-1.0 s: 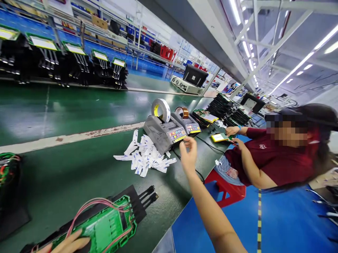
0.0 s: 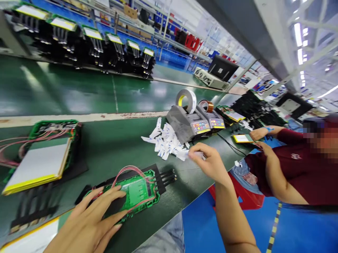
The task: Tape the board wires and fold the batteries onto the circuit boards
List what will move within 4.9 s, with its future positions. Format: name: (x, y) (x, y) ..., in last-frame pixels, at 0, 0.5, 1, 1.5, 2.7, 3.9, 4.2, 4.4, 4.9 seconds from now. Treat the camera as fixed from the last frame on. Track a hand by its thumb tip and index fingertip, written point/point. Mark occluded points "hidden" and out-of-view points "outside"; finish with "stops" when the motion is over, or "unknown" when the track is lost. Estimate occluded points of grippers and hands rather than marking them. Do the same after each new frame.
green circuit board housing with black cables: (124, 197) (118, 204) stops
black adhesive strip with white backing: (197, 155) (133, 204) (133, 203) (133, 199) (133, 200) (134, 203) (134, 206) (136, 206) hidden
left hand: (115, 225)/(127, 213) (115, 224)/(128, 215) (115, 224)/(129, 214) (117, 220)/(128, 219) (114, 218)/(126, 224) (116, 221)/(129, 219) (117, 221)/(132, 215) (117, 221)/(130, 217) (118, 219)/(132, 217)
right hand: (185, 153)/(188, 155) (129, 210)/(129, 200) (128, 213)/(124, 191) (126, 185)/(123, 165) (125, 191)/(130, 190) (131, 195)/(133, 195) (127, 204)/(129, 203) (132, 202)/(134, 202) (135, 203)/(139, 205)

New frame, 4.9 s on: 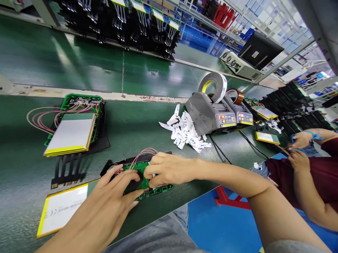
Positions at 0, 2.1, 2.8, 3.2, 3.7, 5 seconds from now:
green circuit board housing with black cables: (139, 181) (153, 175) (141, 181) (142, 181) (142, 181) (138, 180)
silver battery pack with yellow edges: (68, 207) (68, 207) (68, 207) (68, 207) (68, 207) (76, 209)
left hand: (139, 194)/(150, 195) (154, 162)/(155, 156) (115, 176)/(143, 172) (128, 171)/(145, 168) (127, 172)/(146, 165) (80, 210)/(84, 168)
right hand: (153, 184)/(155, 185) (160, 170)/(159, 156) (165, 163)/(159, 157) (166, 162)/(160, 158) (161, 165)/(155, 161) (151, 191)/(152, 166)

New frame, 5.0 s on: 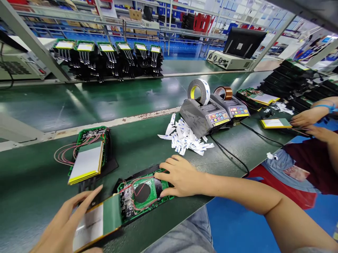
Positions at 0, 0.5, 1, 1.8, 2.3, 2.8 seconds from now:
green circuit board housing with black cables: (144, 193) (144, 194) (139, 199) (144, 197) (144, 196) (146, 194)
silver battery pack with yellow edges: (95, 224) (108, 216) (127, 203) (136, 201) (152, 191) (152, 187)
right hand: (158, 201)/(156, 177) (158, 197)/(155, 179) (116, 243)/(116, 183) (148, 231)/(153, 176) (161, 221)/(169, 175) (160, 215)/(170, 174)

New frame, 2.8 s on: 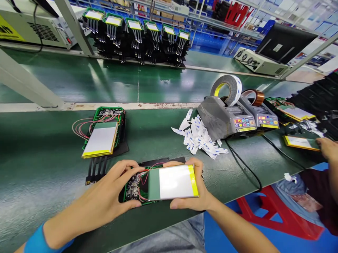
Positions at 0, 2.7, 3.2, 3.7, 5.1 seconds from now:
green circuit board housing with black cables: (156, 185) (164, 170) (164, 171) (164, 174) (158, 178)
silver battery pack with yellow edges: (173, 183) (147, 186) (156, 187) (166, 189) (160, 181)
left hand: (137, 199)/(143, 171) (135, 191)/(147, 174) unknown
right hand: (170, 212)/(184, 171) (169, 161)/(166, 165) (167, 166)/(165, 172) (173, 173)/(167, 172) (161, 201)/(159, 173)

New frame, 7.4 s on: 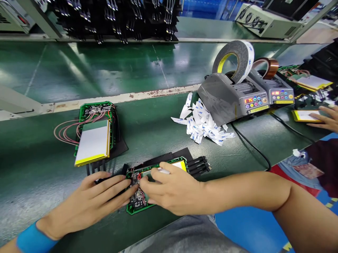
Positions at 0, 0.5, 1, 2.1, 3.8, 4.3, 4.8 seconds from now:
green circuit board housing with black cables: (157, 186) (156, 186) (157, 185) (157, 178) (165, 180) hidden hidden
silver battery pack with yellow edges: (163, 181) (162, 181) (163, 180) (161, 177) (164, 176) (171, 173) (171, 173)
left hand: (121, 193)/(136, 190) (123, 205)/(143, 197) (141, 191)/(138, 182) (138, 186)/(145, 181) unknown
right hand: (148, 204)/(145, 188) (149, 205)/(142, 184) (149, 204)/(142, 184) (178, 174)/(174, 155) (174, 176)/(166, 160) (280, 103)/(277, 105) (180, 170)/(182, 168)

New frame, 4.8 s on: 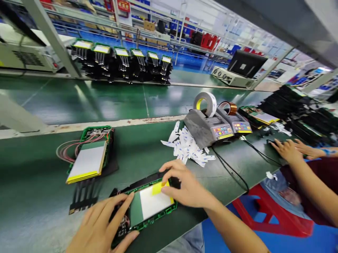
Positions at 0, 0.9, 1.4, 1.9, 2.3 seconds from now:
yellow translucent tape strip: (160, 188) (141, 196) stops
right hand: (165, 187)/(167, 185) (136, 200)/(139, 192) (137, 203)/(144, 192) (149, 208)/(145, 172) (153, 226)/(145, 188)

